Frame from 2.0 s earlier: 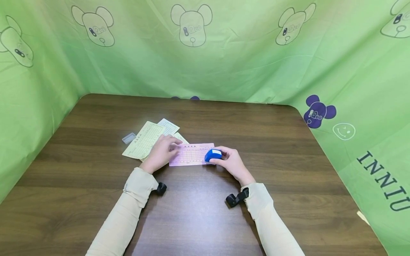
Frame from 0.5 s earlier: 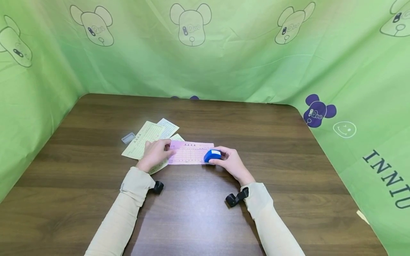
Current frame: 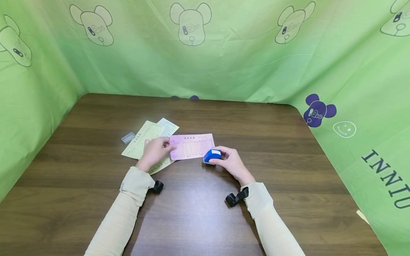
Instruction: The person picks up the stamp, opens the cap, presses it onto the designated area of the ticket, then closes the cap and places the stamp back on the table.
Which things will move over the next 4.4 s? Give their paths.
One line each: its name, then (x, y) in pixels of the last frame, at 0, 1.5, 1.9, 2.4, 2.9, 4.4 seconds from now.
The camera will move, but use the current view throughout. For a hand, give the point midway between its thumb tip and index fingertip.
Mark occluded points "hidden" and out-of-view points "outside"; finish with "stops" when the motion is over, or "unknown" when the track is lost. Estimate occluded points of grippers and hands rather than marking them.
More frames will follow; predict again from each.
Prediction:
pink ticket: (192, 146) (213, 137) (219, 139) (224, 143) (225, 144) (229, 147)
left hand: (183, 148) (205, 139) (213, 139) (218, 143) (217, 141) (184, 145)

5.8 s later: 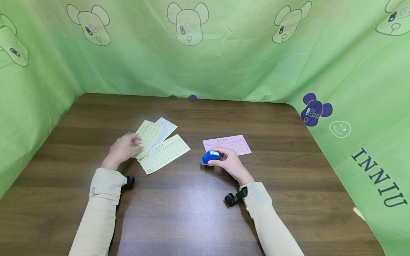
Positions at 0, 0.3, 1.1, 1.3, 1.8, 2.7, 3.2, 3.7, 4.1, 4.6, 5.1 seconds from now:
left hand: (153, 144) (147, 144) (141, 145) (141, 144) (141, 142) (143, 150) (141, 149) (141, 150) (140, 151) (141, 150) (140, 141)

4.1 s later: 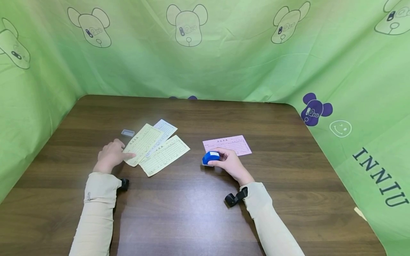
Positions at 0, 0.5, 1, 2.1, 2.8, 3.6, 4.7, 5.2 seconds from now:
pale yellow ticket: (142, 144) (141, 144) (141, 139) (141, 137) (142, 135) (155, 138) (173, 152) (181, 161)
left hand: (140, 152) (141, 151) (140, 142) (139, 140) (137, 139) (149, 142) (166, 153) (173, 159)

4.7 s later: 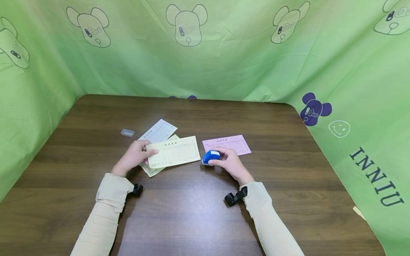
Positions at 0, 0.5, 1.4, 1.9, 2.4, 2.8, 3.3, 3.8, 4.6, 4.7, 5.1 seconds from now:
pale yellow ticket: (173, 152) (181, 161) (187, 170) (187, 173) stops
left hand: (166, 153) (173, 159) (180, 166) (179, 168) (177, 170) (177, 170) (175, 171) (177, 168) (190, 170) stops

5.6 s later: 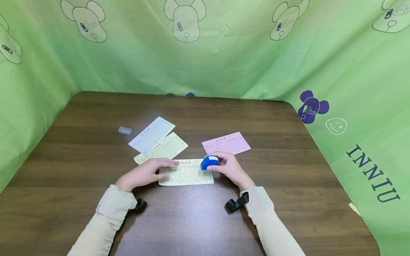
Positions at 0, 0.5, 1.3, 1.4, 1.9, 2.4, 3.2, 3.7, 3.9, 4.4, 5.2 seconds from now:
blue stamp: (209, 162) (209, 166) (208, 174) (208, 174) (208, 176) stops
right hand: (217, 163) (216, 167) (215, 174) (215, 174) (213, 176) (212, 177) unknown

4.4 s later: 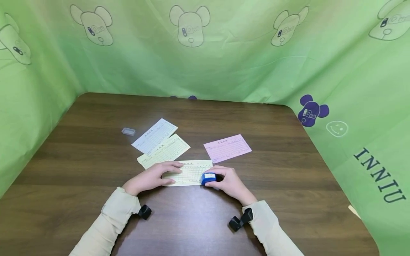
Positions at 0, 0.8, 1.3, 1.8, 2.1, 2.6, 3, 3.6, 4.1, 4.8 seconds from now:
blue stamp: (209, 178) (209, 179) (208, 179) (209, 178) (209, 178) (210, 176) (211, 173) (213, 171) stops
right hand: (215, 179) (215, 179) (215, 180) (215, 179) (215, 179) (216, 177) (218, 174) stops

